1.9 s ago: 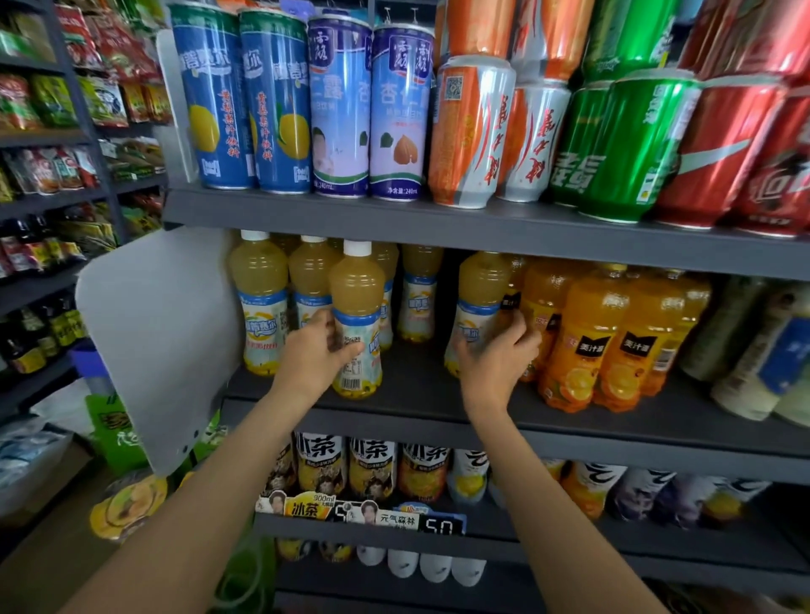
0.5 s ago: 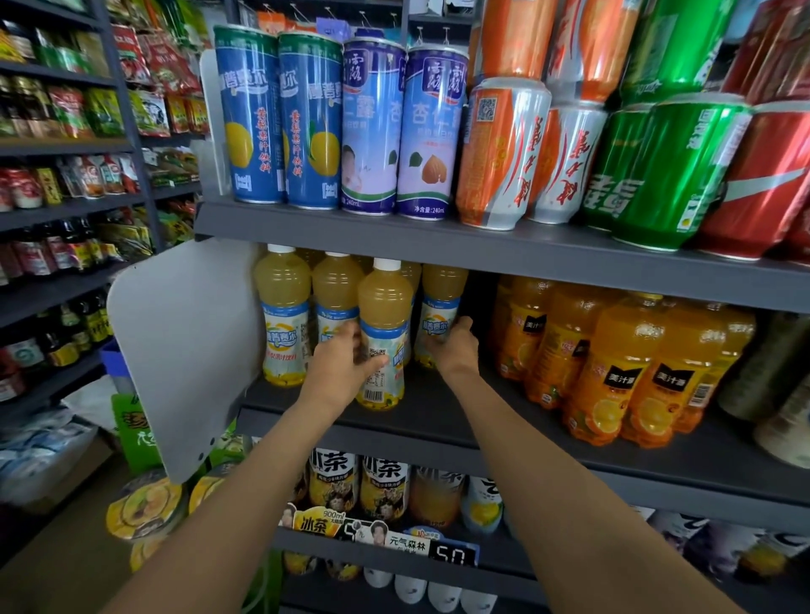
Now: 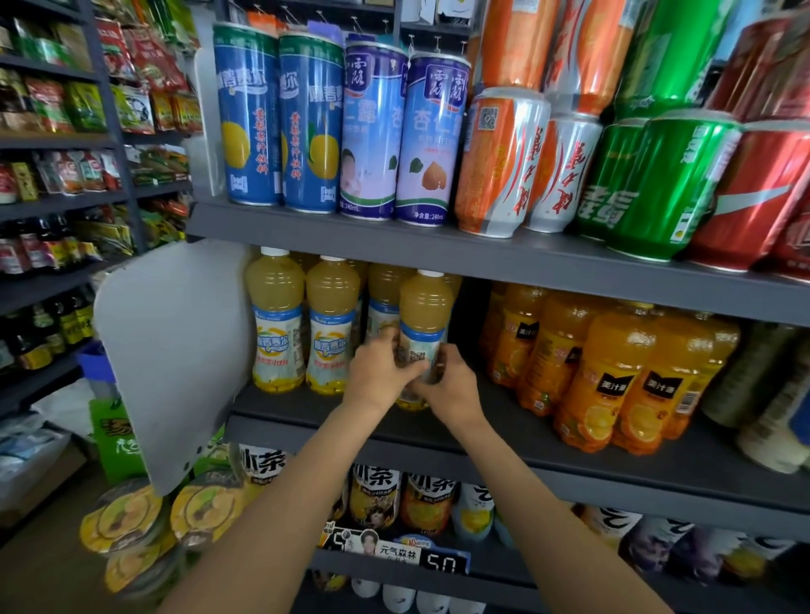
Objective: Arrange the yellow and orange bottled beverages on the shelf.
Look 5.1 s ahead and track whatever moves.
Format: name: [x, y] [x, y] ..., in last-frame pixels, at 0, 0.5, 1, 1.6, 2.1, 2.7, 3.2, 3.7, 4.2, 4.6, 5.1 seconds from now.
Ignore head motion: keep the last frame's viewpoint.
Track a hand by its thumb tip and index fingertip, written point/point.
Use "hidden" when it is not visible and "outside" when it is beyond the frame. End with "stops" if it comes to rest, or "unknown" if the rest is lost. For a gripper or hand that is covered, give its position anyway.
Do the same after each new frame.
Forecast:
yellow drink bottle with white cap: [332, 325] [330, 321] [329, 321] [324, 324] [316, 323] [308, 315] stops
yellow drink bottle with white cap: [421, 338] [441, 337] [430, 336] [439, 336] stops
yellow drink bottle with white cap: [385, 310] [385, 310] [385, 310] [385, 310] [387, 313] [374, 335] [288, 348] [283, 340] [281, 340] [315, 346] [374, 339]
yellow drink bottle with white cap: [435, 318] [435, 318] [435, 318] [435, 318] [435, 318] [435, 318] [435, 318] [388, 296] [387, 312] [380, 317] hidden
left hand: [426, 361]/[404, 333] [348, 353]/[318, 331] [346, 350]/[309, 334] [342, 354]/[314, 333] [338, 362]/[312, 339] [345, 351]/[316, 322] [315, 363]/[294, 334] [308, 362]/[294, 332] [317, 362]/[299, 329] [338, 368]/[325, 336] [397, 358]/[368, 330]
right hand: [405, 376]/[426, 348] [428, 370]/[448, 345] [426, 379]/[435, 344] [420, 367]/[463, 336] [369, 339]/[398, 332] [359, 370]/[390, 359] [362, 340]/[380, 331] [379, 318]/[399, 309] [374, 338]/[399, 327] [406, 342]/[428, 308] [417, 376]/[450, 354]

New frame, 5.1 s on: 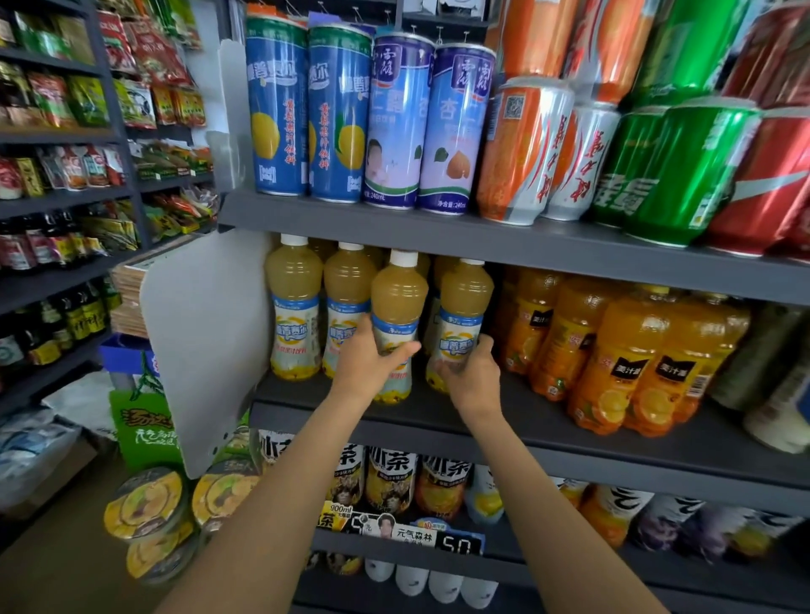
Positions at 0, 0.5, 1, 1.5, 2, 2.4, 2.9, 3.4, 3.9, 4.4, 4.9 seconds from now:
yellow drink bottle with white cap: [347, 308] [347, 308] [347, 308] [341, 302] [349, 316] [411, 333] [425, 331] [359, 315] [352, 305] stops
yellow drink bottle with white cap: [396, 327] [410, 317] [402, 310] stops
yellow drink bottle with white cap: hidden hidden hidden hidden [346, 259] [358, 291] [361, 293] hidden hidden hidden hidden
left hand: [417, 346]/[386, 319] [413, 361]/[390, 331] [314, 357]/[287, 338] [303, 343]/[285, 317] [302, 343]/[278, 319] [363, 339]/[350, 315] [338, 338]/[345, 312] [313, 332]/[283, 310] [314, 359]/[280, 325] [318, 360]/[304, 330] [354, 356]/[327, 330]
right hand: [434, 363]/[466, 342] [438, 368]/[466, 350] [366, 347]/[386, 319] [332, 343]/[369, 327] [338, 363]/[380, 345] [400, 378]/[437, 350] [404, 374]/[440, 354] [340, 353]/[381, 333] [340, 355]/[375, 327] [370, 346]/[397, 322] [387, 361]/[422, 342]

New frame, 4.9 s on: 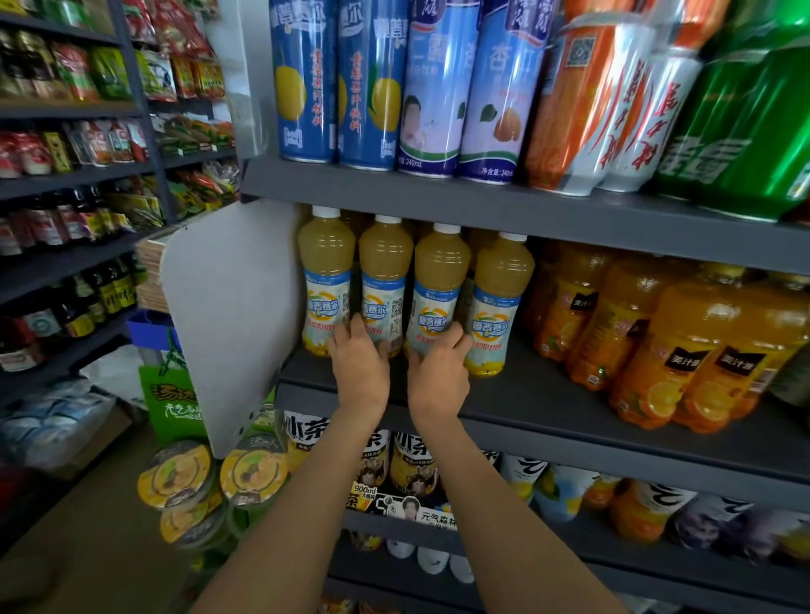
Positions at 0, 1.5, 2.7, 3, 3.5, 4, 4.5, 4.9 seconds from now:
orange juice bottle with black logo: hidden hidden [578, 305] [572, 299] [560, 294] [568, 293] hidden hidden
orange juice bottle with black logo: [615, 323] [615, 323] [615, 323] [615, 323] [615, 323] [619, 317] [565, 319] [566, 315]
orange juice bottle with black logo: [672, 346] [672, 346] [672, 346] [672, 346] [672, 346] [672, 346] [684, 347] [692, 347]
left hand: [381, 338]/[353, 310] [388, 344]/[352, 310] [553, 351]/[539, 318] [572, 332]/[546, 310] [550, 322]/[531, 299] [625, 355]/[593, 314] [568, 353]/[546, 316] [574, 356]/[534, 323]
right hand: [415, 344]/[453, 324] [462, 355]/[496, 330] [580, 372]/[594, 341] [615, 387]/[601, 364] [614, 384]/[604, 352] [694, 367]/[680, 356] [647, 382]/[688, 367] [635, 379]/[672, 362]

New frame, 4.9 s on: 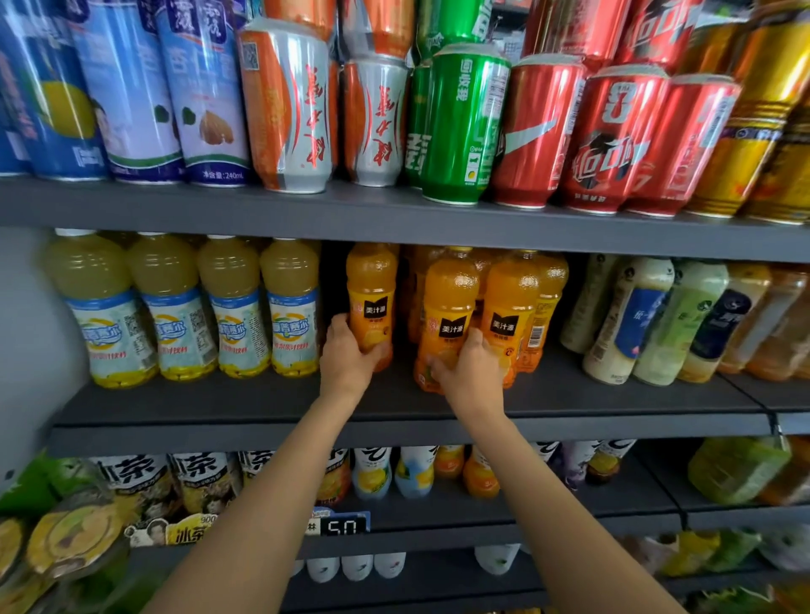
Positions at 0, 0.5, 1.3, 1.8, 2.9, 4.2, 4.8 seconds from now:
orange juice bottle with black logo: [371, 305] [372, 305] [362, 322] [339, 319] [363, 314] stops
orange juice bottle with black logo: [448, 319] [430, 313] [390, 292] stops
orange juice bottle with black logo: [509, 315] [509, 315] [509, 315] [509, 315] [506, 319] [440, 319] [438, 319]
orange juice bottle with black logo: [542, 310] [542, 310] [542, 310] [542, 310] [542, 310] [565, 303] [583, 292]
left hand: [385, 342]/[350, 316] [381, 338]/[359, 310] [385, 338]/[356, 312] [361, 334]/[330, 310] [364, 366]/[352, 328] [458, 342]/[425, 308] [451, 344]/[425, 311]
right hand: [430, 354]/[461, 334] [415, 347]/[443, 326] [360, 361]/[378, 343] [419, 343]/[432, 323] [477, 341]/[526, 316] [535, 330]/[569, 310] [459, 316]/[485, 300]

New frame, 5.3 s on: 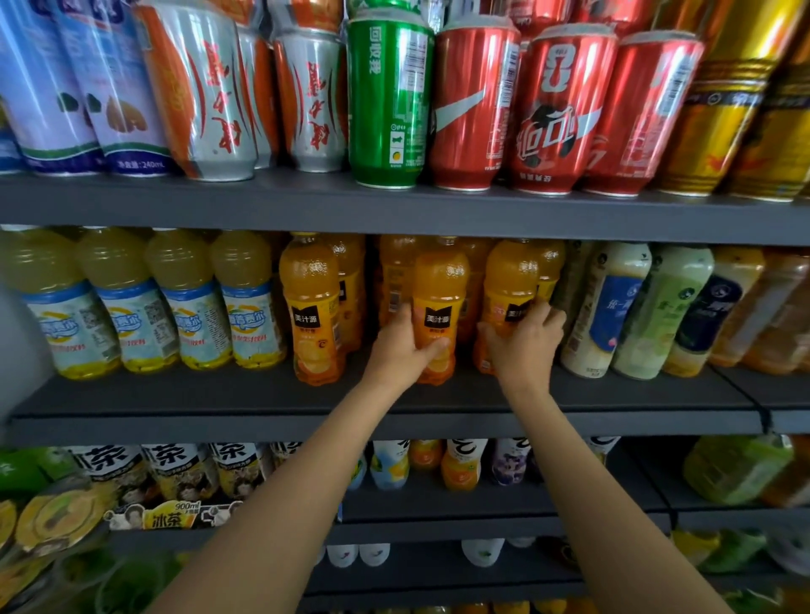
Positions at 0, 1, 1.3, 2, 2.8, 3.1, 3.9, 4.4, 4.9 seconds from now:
orange juice bottle with black logo: [438, 310] [458, 300] [458, 300] [458, 300] [458, 300] [458, 300] [458, 300] [458, 300] [431, 301]
left hand: [449, 338]/[426, 304] [327, 341]/[294, 313] [332, 344]/[300, 319] [332, 345]/[303, 322] [332, 345]/[303, 324] [332, 346]/[302, 322] stops
right hand: [486, 322]/[535, 301] [379, 310]/[417, 290] [378, 310]/[415, 294] [369, 310]/[413, 291] [375, 306]/[406, 284] [369, 304]/[409, 281] [377, 312]/[402, 297] [412, 306]/[432, 266] [415, 327]/[458, 311]

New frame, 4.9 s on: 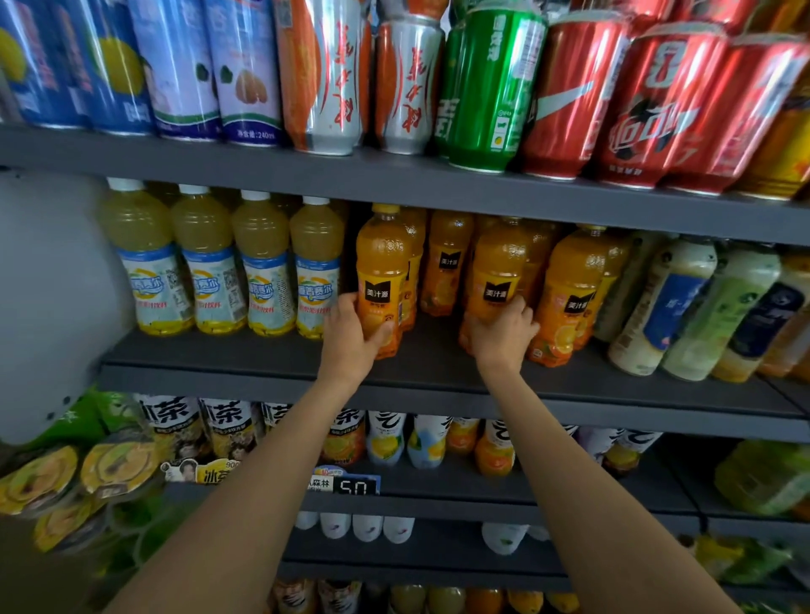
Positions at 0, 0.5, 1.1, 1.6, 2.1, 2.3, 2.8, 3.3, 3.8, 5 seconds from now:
orange juice bottle with black logo: [382, 281] [388, 282] [390, 282] [395, 279] [399, 278] [400, 278] [401, 279] [398, 278] stops
orange juice bottle with black logo: [495, 286] [447, 273] [455, 263] [455, 263] [455, 263] [455, 263] [455, 263] [455, 263] hidden hidden
orange juice bottle with black logo: [568, 296] [568, 296] [568, 296] [563, 294] [470, 293] [461, 290] [467, 288] [459, 286] [451, 282] [451, 280]
orange juice bottle with black logo: [537, 260] [537, 260] [537, 260] [537, 260] [537, 260] [537, 260] [537, 260] [537, 260] [537, 260] [507, 276]
left hand: [391, 320]/[360, 296] [393, 320]/[367, 293] [395, 320]/[374, 290] [399, 314]/[379, 292] [405, 315]/[387, 291] [405, 315]/[384, 290] [422, 320]/[402, 298] [413, 314]/[371, 283] [411, 317]/[374, 288] [458, 347]/[420, 297]
right hand: [472, 312]/[513, 300] [425, 300]/[465, 284] [509, 290]/[552, 263] [527, 324]/[582, 314] [442, 334]/[484, 307] [432, 329]/[477, 309] [435, 326]/[484, 308] [428, 321]/[479, 300] [430, 321]/[468, 299] [479, 305]/[515, 275]

